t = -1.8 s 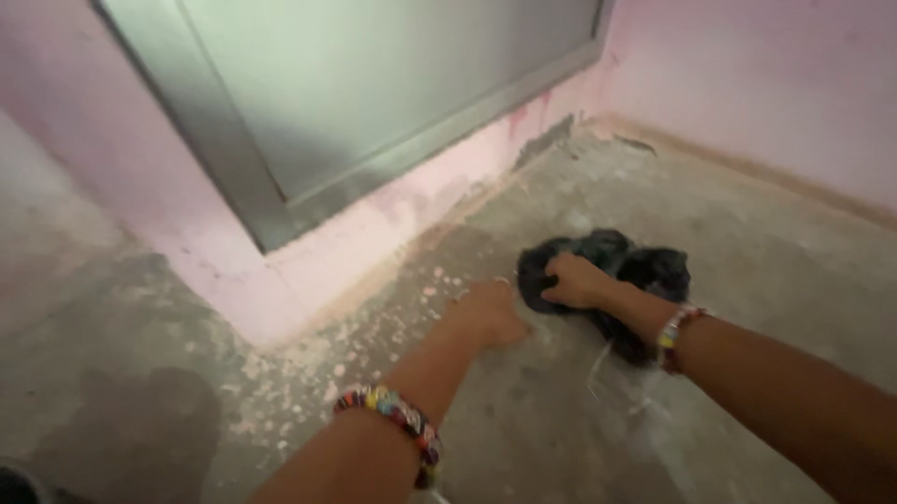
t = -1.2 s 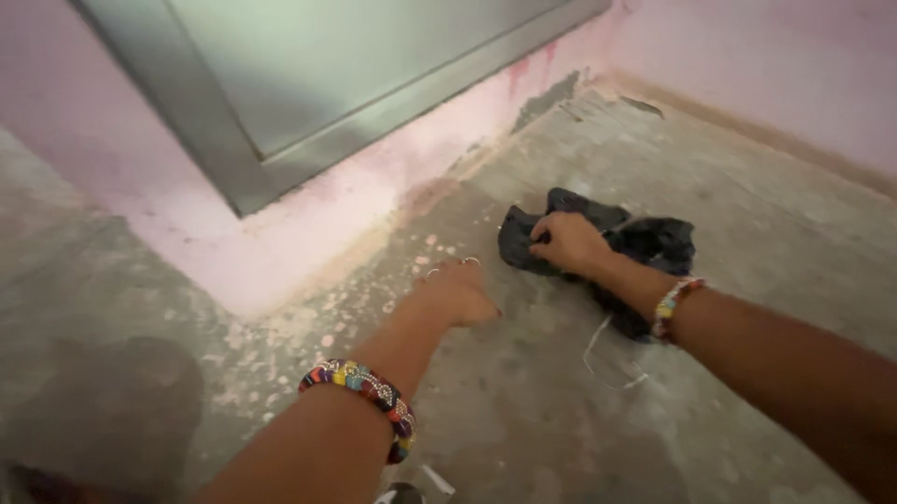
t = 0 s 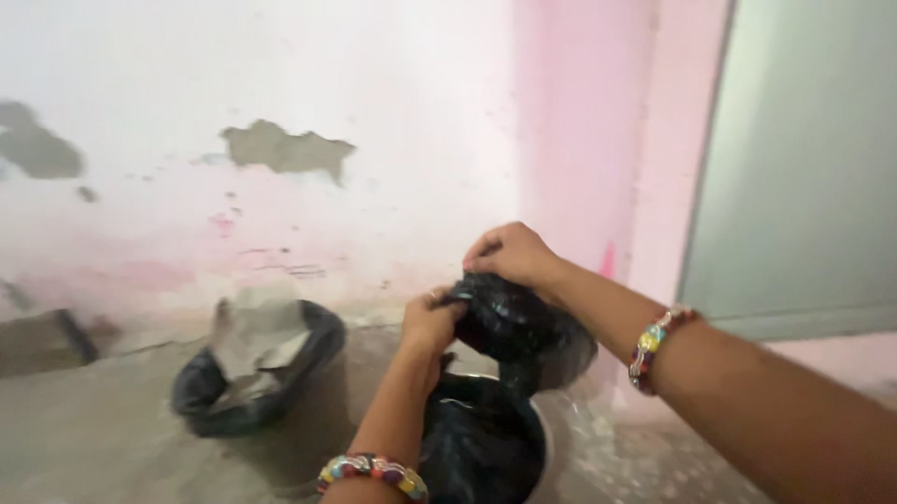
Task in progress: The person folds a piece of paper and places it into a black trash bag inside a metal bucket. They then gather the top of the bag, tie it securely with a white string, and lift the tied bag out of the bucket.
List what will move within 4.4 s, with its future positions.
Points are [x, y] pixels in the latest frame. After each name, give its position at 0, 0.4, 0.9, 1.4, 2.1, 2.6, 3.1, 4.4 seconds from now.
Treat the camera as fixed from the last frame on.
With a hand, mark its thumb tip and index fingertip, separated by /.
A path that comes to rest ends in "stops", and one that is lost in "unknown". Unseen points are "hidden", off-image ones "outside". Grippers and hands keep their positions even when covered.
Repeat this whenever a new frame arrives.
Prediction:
empty black plastic trash bag: [521, 333] [442, 313] [341, 261] [339, 239] [380, 228] [346, 273] [328, 260] [306, 232]
left hand: [462, 312]/[465, 301] [374, 304]/[385, 295] [314, 264]/[323, 259] [363, 264]/[342, 252] [259, 264]/[270, 258] [321, 230]/[331, 229] [297, 210]/[302, 217] [295, 195]/[303, 181]
right hand: [469, 267]/[468, 264] [467, 244]/[465, 241] [345, 210]/[378, 193] [368, 190]/[357, 193] [460, 192]/[454, 200] [300, 231]/[315, 212] [329, 191]/[331, 198] [311, 154]/[307, 164]

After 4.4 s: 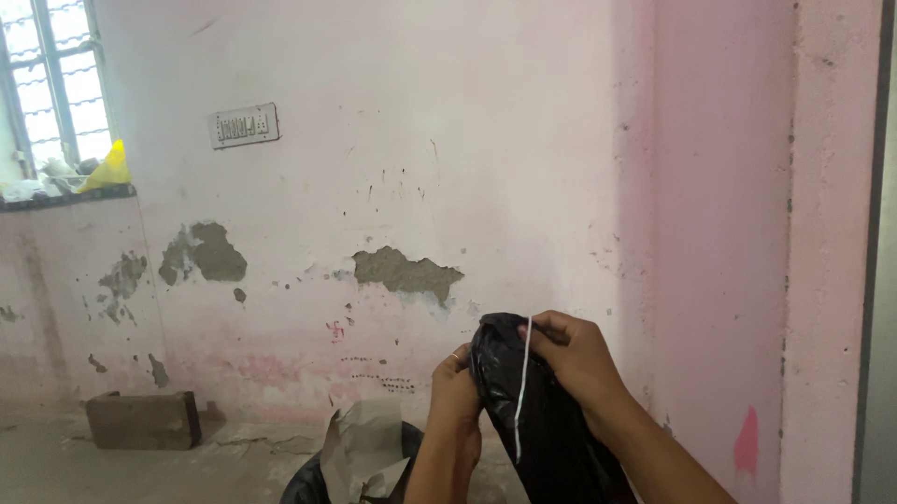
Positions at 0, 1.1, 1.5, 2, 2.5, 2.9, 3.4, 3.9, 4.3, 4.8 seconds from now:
empty black plastic trash bag: [540, 417] [542, 415] [549, 405] [537, 404] [543, 399] [519, 386] [543, 396] [540, 384] [540, 376] [530, 378]
left hand: [492, 358]/[498, 345] [484, 319]/[488, 327] [461, 321]/[468, 337] [465, 322]/[482, 322] [468, 332]/[478, 337] [443, 302]/[460, 304] [480, 306]/[472, 300] [440, 295]/[435, 295] [424, 291]/[419, 298] [452, 290]/[449, 290]
right hand: [523, 330]/[515, 336] [523, 325]/[517, 320] [581, 296]/[572, 289] [523, 326]/[518, 310] [561, 308]/[561, 290] [508, 316]/[515, 289] [535, 308]/[528, 297] [580, 280]/[573, 272] [583, 268]/[580, 249] [553, 288]/[544, 290]

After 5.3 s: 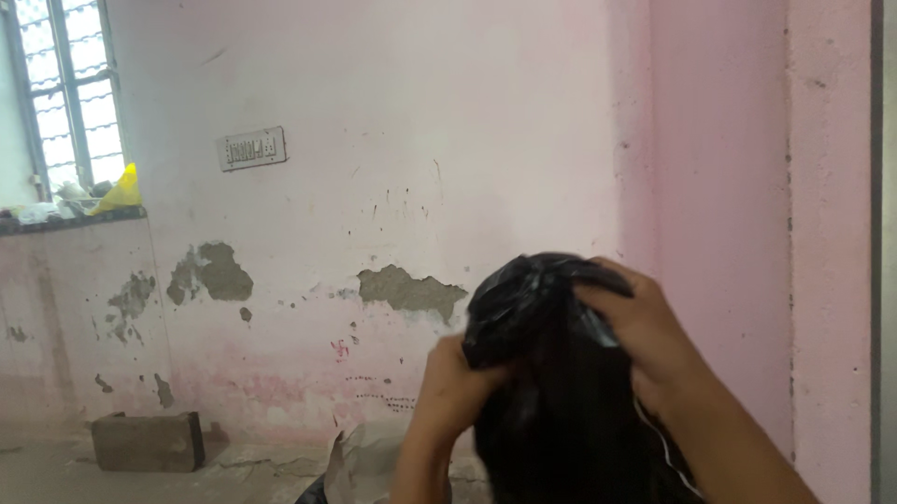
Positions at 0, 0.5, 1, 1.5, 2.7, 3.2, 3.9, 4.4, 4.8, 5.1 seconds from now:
empty black plastic trash bag: [554, 385] [591, 386] [560, 413] [537, 437] [574, 445] [556, 422] [542, 414] [520, 411] [531, 412] [524, 397]
left hand: [516, 368]/[511, 356] [439, 377]/[443, 373] [425, 341]/[429, 332] [432, 383]/[428, 371] [530, 384]/[502, 329] [431, 343]/[436, 326] [389, 341]/[395, 325] [416, 370]/[403, 324] [534, 371]/[526, 333] [459, 318]/[467, 317]
right hand: [574, 288]/[562, 280] [713, 253]/[706, 236] [609, 317]/[624, 253] [598, 369]/[593, 365] [547, 360]/[554, 351] [600, 298]/[598, 284] [588, 340]/[585, 325] [568, 345]/[565, 339] [541, 363]/[532, 334] [582, 359]/[579, 348]

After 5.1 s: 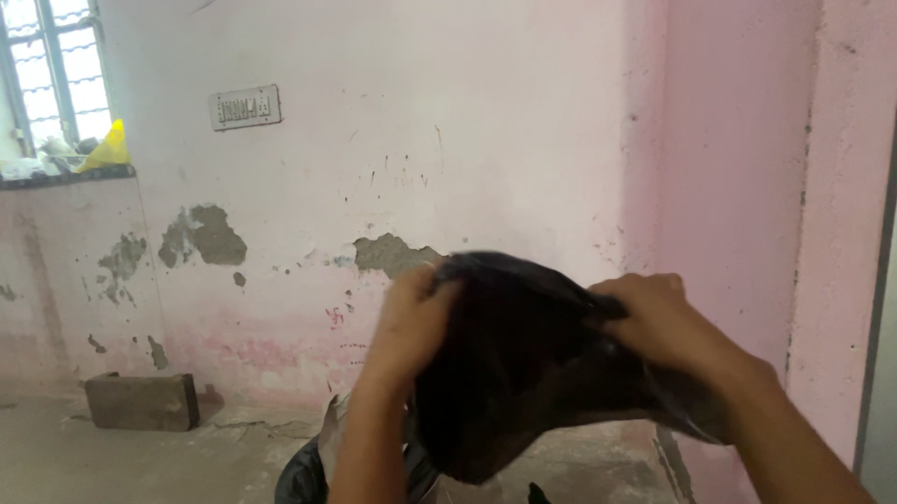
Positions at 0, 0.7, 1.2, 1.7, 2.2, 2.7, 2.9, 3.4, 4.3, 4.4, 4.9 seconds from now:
empty black plastic trash bag: [526, 361] [536, 350] [563, 392] [552, 408] [551, 388] [537, 382] [552, 386] [563, 369] [544, 362] [549, 371] [547, 374]
left hand: [460, 279]/[468, 279] [335, 311]/[333, 285] [445, 331]/[450, 321] [498, 356]/[497, 335] [466, 334]/[468, 318] [486, 309]/[474, 291] [533, 358]/[520, 311] [483, 351]/[480, 313] [415, 325]/[430, 281] [444, 323]/[444, 283] [437, 329]/[443, 335]
right hand: [586, 323]/[584, 313] [717, 236]/[707, 209] [627, 325]/[602, 264] [540, 308]/[537, 311] [585, 257]/[585, 257] [530, 310]/[533, 315] [547, 298]/[541, 299] [602, 251]/[600, 246] [585, 285]/[586, 298] [567, 298]/[566, 302] [599, 332]/[609, 330]

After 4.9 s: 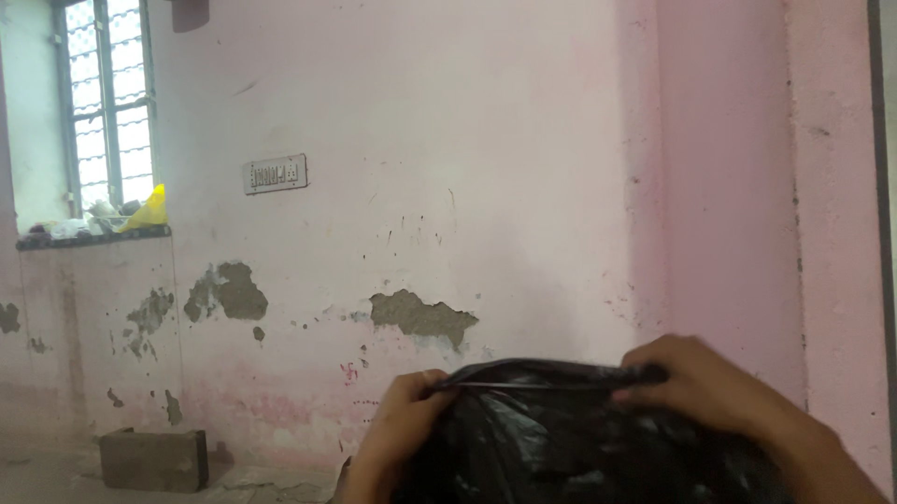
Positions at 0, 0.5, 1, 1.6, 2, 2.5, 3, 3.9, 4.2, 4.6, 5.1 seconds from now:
empty black plastic trash bag: [561, 441] [597, 415] [603, 423] [578, 429] [576, 425] [574, 434] [581, 449] [552, 428] [583, 433] [570, 439] [567, 446]
left hand: [452, 392]/[458, 398] [456, 418]/[470, 389] [548, 387]/[548, 399] [569, 363]/[542, 338] [505, 345]/[497, 340] [519, 357]/[521, 357] [551, 368]/[549, 358] [434, 349]/[444, 347] [459, 363]/[448, 343] [442, 368]/[402, 315] [450, 438]/[467, 399]
right hand: [610, 399]/[620, 397] [646, 305]/[632, 308] [606, 326]/[592, 321] [569, 333]/[566, 315] [596, 327]/[599, 304] [580, 340]/[586, 313] [555, 350]/[562, 322] [607, 357]/[596, 350] [660, 323]/[669, 311] [609, 390]/[613, 318] [669, 464]/[606, 431]

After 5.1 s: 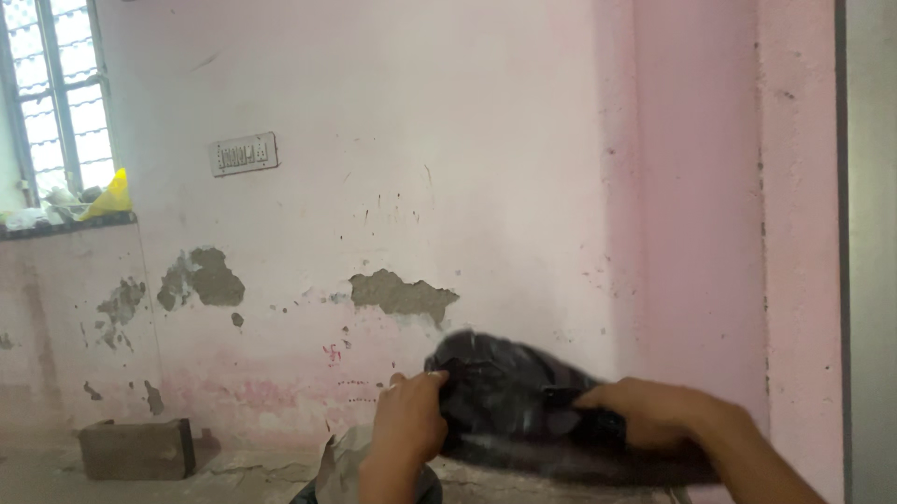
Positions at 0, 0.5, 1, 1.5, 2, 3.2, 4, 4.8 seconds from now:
empty black plastic trash bag: [540, 413] [555, 382] [591, 409] outside outside outside stops
left hand: [427, 411]/[443, 372] [441, 380]/[428, 295] [503, 405]/[482, 377] [570, 470]/[569, 437] outside outside [690, 487]/[670, 472] outside
right hand: [638, 424]/[579, 396] [615, 354]/[612, 283] [605, 337]/[649, 275] [636, 480]/[617, 456] outside outside/[537, 493] [657, 405]/[656, 382] outside

